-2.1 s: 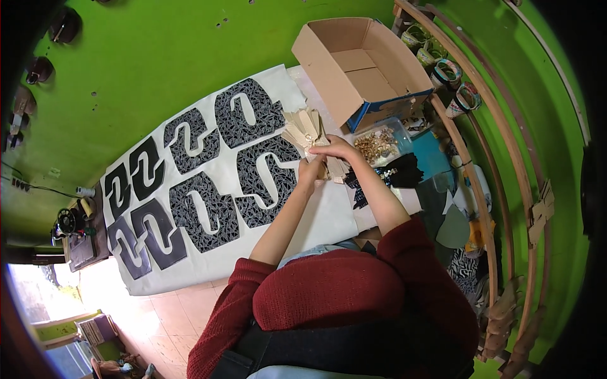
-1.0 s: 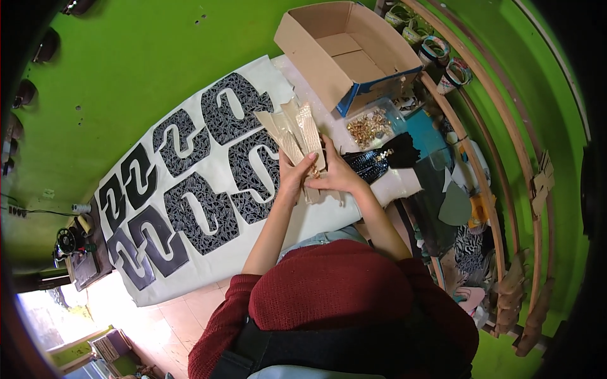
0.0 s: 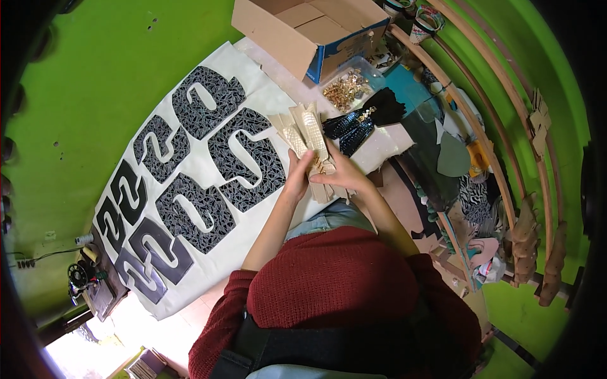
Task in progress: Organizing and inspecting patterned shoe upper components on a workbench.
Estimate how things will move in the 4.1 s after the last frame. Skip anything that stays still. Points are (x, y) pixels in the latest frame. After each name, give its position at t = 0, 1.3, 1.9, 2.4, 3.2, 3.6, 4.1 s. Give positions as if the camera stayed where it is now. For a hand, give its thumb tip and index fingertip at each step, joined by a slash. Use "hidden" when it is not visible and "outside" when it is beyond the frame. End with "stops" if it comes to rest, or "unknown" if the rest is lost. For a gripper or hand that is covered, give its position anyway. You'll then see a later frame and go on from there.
bundle of beige straps: (314, 155) (389, 146) (383, 139) (382, 137) (385, 137) (384, 138) (396, 124)
beige crossed strap with gold ornament: hidden hidden hidden hidden hidden (390, 139) (332, 128)
left hand: (305, 147)/(306, 140) (394, 153)/(377, 125) (377, 159)/(376, 129) (377, 155)/(375, 127) (376, 161)/(380, 146) (381, 152)/(376, 146) (331, 129)/(315, 120)
right hand: (312, 179)/(320, 133) (399, 152)/(389, 142) (387, 143)/(382, 146) (382, 138)/(378, 146) (389, 151)/(391, 142) (394, 142)/(408, 124) (341, 134)/(337, 125)

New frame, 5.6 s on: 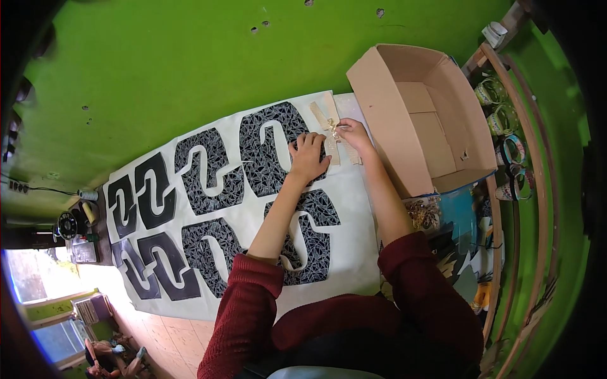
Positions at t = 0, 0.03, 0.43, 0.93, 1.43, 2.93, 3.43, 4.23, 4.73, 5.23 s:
left hand: (329, 159)/(324, 139) (330, 158)/(324, 139) (325, 157)/(322, 137) (328, 153)/(321, 130) (329, 152)/(324, 126) (330, 142)/(321, 114) (331, 141)/(321, 113) (330, 160)/(325, 153) (375, 257)/(377, 245) (407, 284)/(414, 270)
right hand: (335, 130)/(336, 125) (335, 130)/(336, 125) (332, 130)/(334, 125) (331, 133)/(335, 129) (331, 137)/(336, 116) (326, 155)/(335, 134) (341, 151)/(346, 132) (352, 192)/(346, 174) (424, 249)/(418, 242) (422, 278)/(424, 268)

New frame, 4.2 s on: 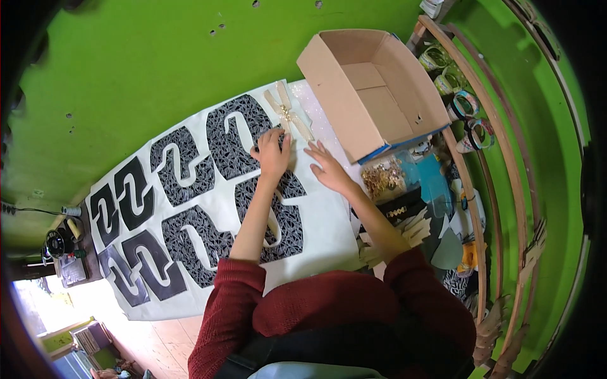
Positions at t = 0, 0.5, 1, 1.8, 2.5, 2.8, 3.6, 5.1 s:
beige crossed strap with gold ornament: hidden hidden hidden (399, 231) (325, 194) (316, 186) (311, 177) (313, 174)
left hand: (288, 138)/(283, 133) (344, 219)/(343, 207) (386, 247)/(389, 231) (380, 244)/(378, 220) (326, 212)/(317, 197) (319, 193)/(309, 184) (311, 196)/(307, 175) (317, 187)/(301, 152)
right hand: (314, 166)/(305, 150) (390, 204)/(384, 199) (399, 239)/(399, 227) (406, 233)/(411, 228) (333, 202)/(332, 195) (323, 190)/(322, 186) (318, 180)/(321, 174) (322, 176)/(322, 171)

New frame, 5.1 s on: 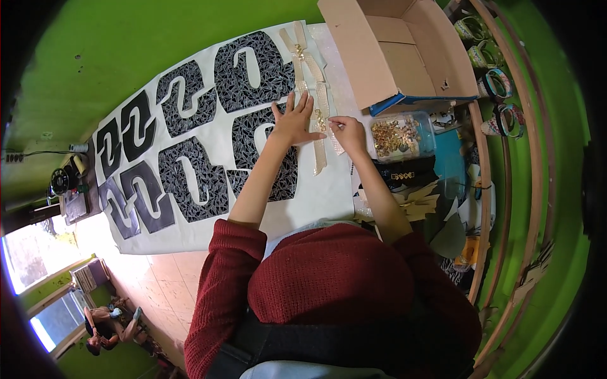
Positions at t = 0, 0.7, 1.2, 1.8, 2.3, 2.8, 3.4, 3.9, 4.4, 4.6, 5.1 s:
left hand: (322, 135)/(311, 96) (317, 144)/(311, 98) (318, 145)/(311, 97) (307, 161)/(314, 103) (310, 155)/(313, 97) (309, 155)/(311, 97) (311, 160)/(314, 130) (316, 152)/(318, 129) (387, 211)/(398, 186) (385, 209)/(393, 189) (377, 221)/(372, 203)
right hand: (330, 125)/(332, 120) (328, 131)/(332, 125) (330, 127)/(326, 119) (305, 125)/(317, 102) (317, 119)/(323, 98) (315, 158)/(328, 132) (323, 144)/(324, 127) (357, 169)/(355, 158) (404, 210)/(406, 193) (404, 211)/(407, 198) (398, 216)/(394, 201)

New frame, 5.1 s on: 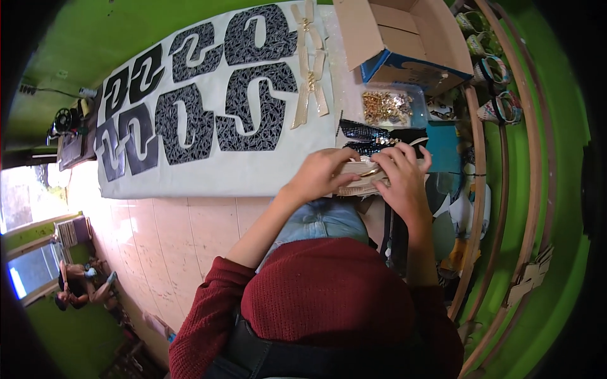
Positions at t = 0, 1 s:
beige crossed strap with gold ornament: (370, 169) (319, 162)
left hand: (357, 179)/(354, 159) (299, 172)/(303, 156)
right hand: (381, 180)/(377, 158) (319, 164)/(321, 162)

